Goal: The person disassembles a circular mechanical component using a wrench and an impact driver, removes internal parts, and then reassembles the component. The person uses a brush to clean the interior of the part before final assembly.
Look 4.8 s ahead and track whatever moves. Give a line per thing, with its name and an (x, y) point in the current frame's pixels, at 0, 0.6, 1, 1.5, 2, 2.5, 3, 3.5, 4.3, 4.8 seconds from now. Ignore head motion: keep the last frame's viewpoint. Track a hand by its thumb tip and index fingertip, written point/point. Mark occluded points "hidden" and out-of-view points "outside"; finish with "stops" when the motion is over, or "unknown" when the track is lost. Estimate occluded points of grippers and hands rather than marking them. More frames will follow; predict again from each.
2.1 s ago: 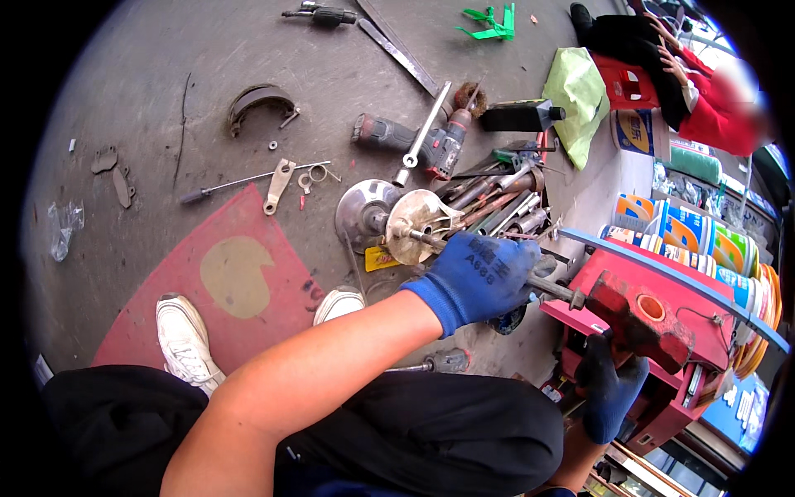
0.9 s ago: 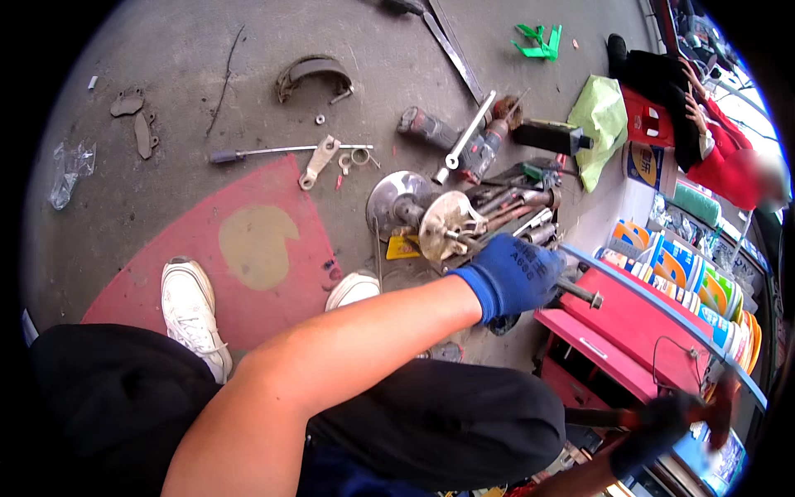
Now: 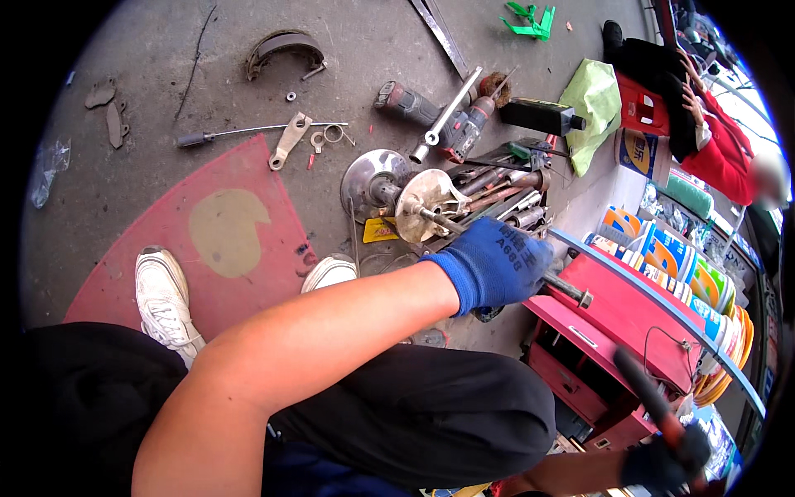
red-headed hammer: (668, 425) (654, 411) (665, 424) (676, 430) (664, 422) (644, 411) (603, 376) (423, 318) (446, 319) (446, 319)
long steel axle bolt: (507, 255) (504, 252) (502, 249) (503, 247) (504, 245) (499, 247) (528, 285) (532, 187) (175, 141) (332, 215)
left hand: (532, 276)/(531, 261) (529, 279)/(528, 260) (526, 272)/(522, 257) (530, 267)/(527, 247) (526, 265)/(527, 246) (523, 267)/(528, 244) (559, 310)/(567, 294) (516, 217)/(517, 208) (193, 48)/(190, 76) (357, 109)/(344, 95)
right hand: (693, 431)/(692, 430) (656, 394)/(673, 381) (713, 431)/(703, 440) (716, 436)/(706, 446) (707, 418)/(697, 427) (683, 402)/(681, 407) (600, 355)/(610, 354) (414, 323)/(425, 320) (317, 198)/(318, 186) (335, 261)/(337, 244)

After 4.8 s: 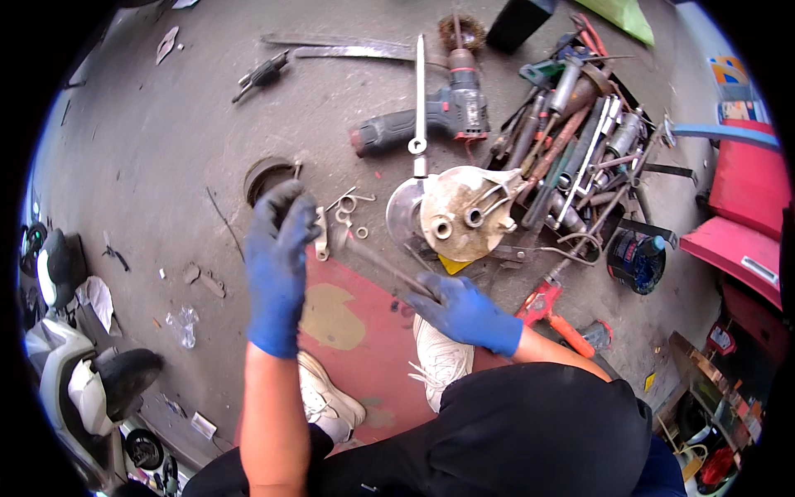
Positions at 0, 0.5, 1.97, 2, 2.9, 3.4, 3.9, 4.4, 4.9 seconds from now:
long steel axle bolt: (391, 270) (520, 294) stops
round brake backing plate: (466, 212) (490, 213) (548, 234) (551, 232) (475, 237) (471, 207) (505, 204) stops
shiny metal pulley disc: (407, 214) (407, 214) (462, 250) (465, 246) (447, 217) stops
short rusty brake cam shaft: hidden hidden hidden hidden (355, 217) (332, 278) (352, 309) (349, 293) (364, 272)
left hand: (300, 201)/(303, 188) (461, 222)/(455, 213) (449, 264)/(449, 225) (458, 267)/(464, 227) (339, 204)/(345, 199) (300, 282)/(308, 264) (318, 318)/(326, 318) (321, 315)/(325, 310) (312, 288)/(331, 273)
right hand: (408, 311)/(412, 291) (540, 274)/(560, 233) (572, 241)/(574, 235) (577, 239)/(578, 234) (512, 208)/(502, 220) (453, 268)/(457, 232) (405, 266)/(407, 249) (456, 237)/(442, 202) (392, 257)/(384, 266)

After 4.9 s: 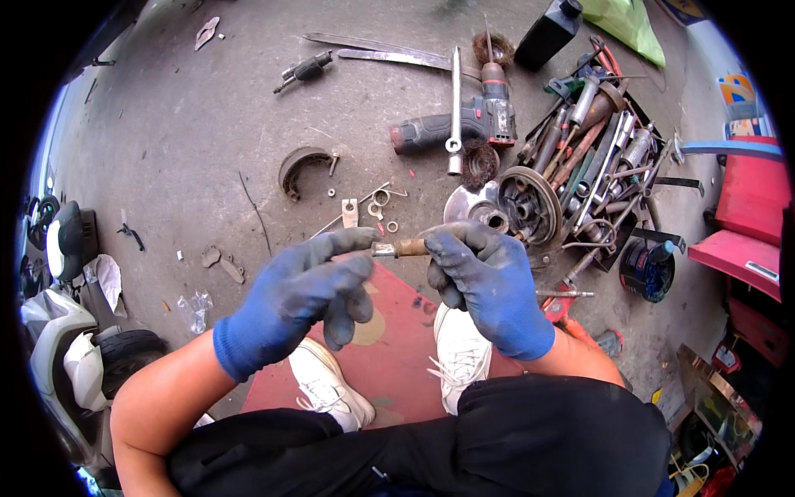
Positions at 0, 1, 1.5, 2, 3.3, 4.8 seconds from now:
short rusty brake cam shaft: (405, 248) (417, 267) (371, 345) (364, 279) (413, 300) (403, 230)
left hand: (358, 254)/(369, 251) (351, 277)/(362, 227) (371, 369)/(361, 355) (372, 280)/(364, 274) (420, 298)/(412, 289) (361, 283)/(356, 289)
right hand: (435, 233)/(422, 247) (425, 284)/(418, 251) (393, 359)/(394, 344) (376, 271)/(381, 316) (436, 342)/(429, 341) (578, 386)/(587, 376)

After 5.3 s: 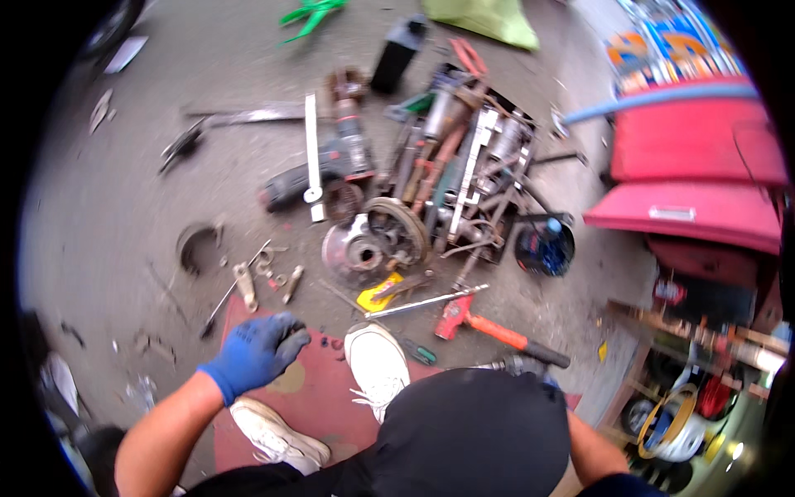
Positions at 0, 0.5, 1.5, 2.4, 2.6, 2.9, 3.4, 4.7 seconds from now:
black and red cordless impact wrench: (524, 368) (494, 336) (461, 290) (480, 330) (482, 326) (486, 325) (476, 320) (329, 392)
long impact socket: (489, 365) (414, 329) (297, 291) stops
drill chuck adapter with bit: (183, 145) (183, 145) (183, 145) (183, 145) (183, 145) (183, 145) (183, 145) (224, 375)
left hand: (305, 343)/(298, 332) (401, 345)/(408, 303) (343, 323)/(340, 310) (334, 332)/(331, 314) (323, 338)/(320, 321) (347, 330)/(342, 314) (293, 258)/(281, 241) (254, 397)/(250, 369)
right hand: (525, 388)/(535, 376) (476, 366)/(481, 342) (443, 340)/(446, 299) (468, 348)/(465, 327) (475, 346)/(473, 326) (485, 342)/(480, 327) (483, 339)/(475, 321) (340, 396)/(319, 364)

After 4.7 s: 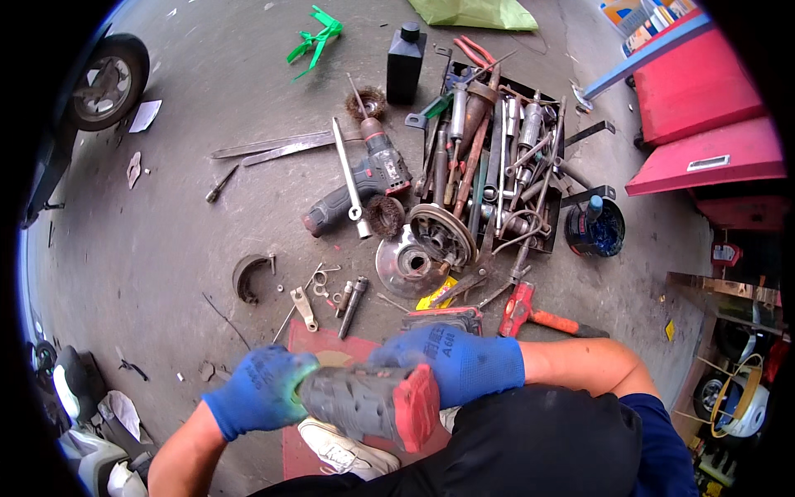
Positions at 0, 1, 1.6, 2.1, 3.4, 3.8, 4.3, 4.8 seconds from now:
round brake backing plate: (441, 235) (472, 253) (163, 305) (113, 298) (118, 307) (129, 313) (130, 324) (104, 326)
black and red cordless impact wrench: (379, 391) (594, 258) (204, 87) (201, 298) (201, 277) (211, 249) (193, 244) (171, 276)
drill chuck adapter with bit: (283, 388) (551, 170) hidden (88, 289) (95, 294) (107, 291) (101, 303) (75, 299)
left hand: (313, 407)/(309, 381) (462, 260)/(467, 241) (162, 319)/(178, 282) (121, 322)/(116, 298) (126, 335)/(107, 302) (140, 337)/(121, 302) (138, 354)/(120, 316) (113, 351)/(110, 328)
right hand: (397, 400)/(376, 370) (597, 267)/(570, 240) (180, 72)/(187, 109) (211, 355)/(197, 303) (209, 326)/(197, 289) (215, 301)/(210, 262) (196, 298)/(202, 266) (171, 330)/(182, 304)

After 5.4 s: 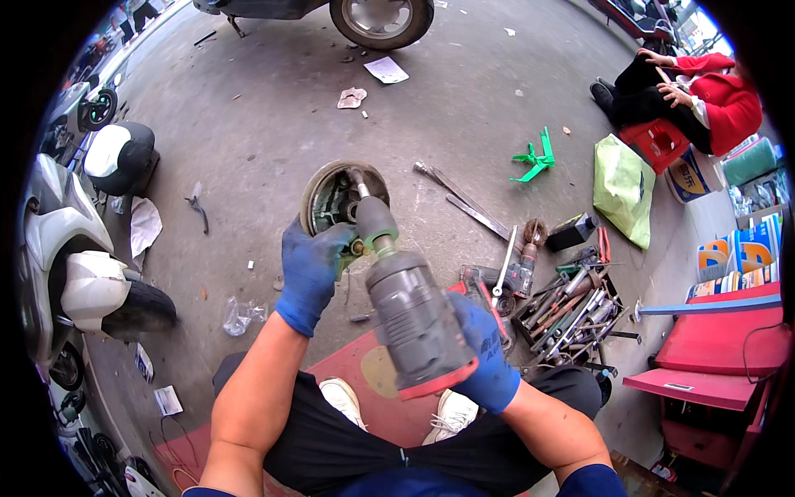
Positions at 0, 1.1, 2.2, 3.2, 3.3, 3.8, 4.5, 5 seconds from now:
round brake backing plate: (345, 203) (350, 218) (342, 198) (355, 222) (354, 223) (348, 214) (344, 207) (332, 188)
black and red cordless impact wrench: (422, 321) (519, 271) (437, 310) (518, 269) (518, 268) (451, 290) (446, 296) (516, 277)
drill chuck adapter with bit: (373, 217) (420, 209) (374, 207) (424, 217) (423, 217) (389, 218) (386, 212) (422, 184)
left hand: (351, 230)/(350, 209) (341, 242)/(346, 212) (348, 236)/(351, 218) (345, 245)/(355, 207) (342, 245)/(352, 207) (344, 236)/(346, 208) (348, 229)/(347, 209) (334, 214)/(340, 201)
right hand: (409, 351)/(421, 308) (500, 297)/(493, 277) (411, 334)/(398, 291) (506, 292)/(497, 277) (506, 289)/(496, 274) (446, 327)/(441, 287) (445, 326)/(448, 291) (492, 310)/(476, 278)

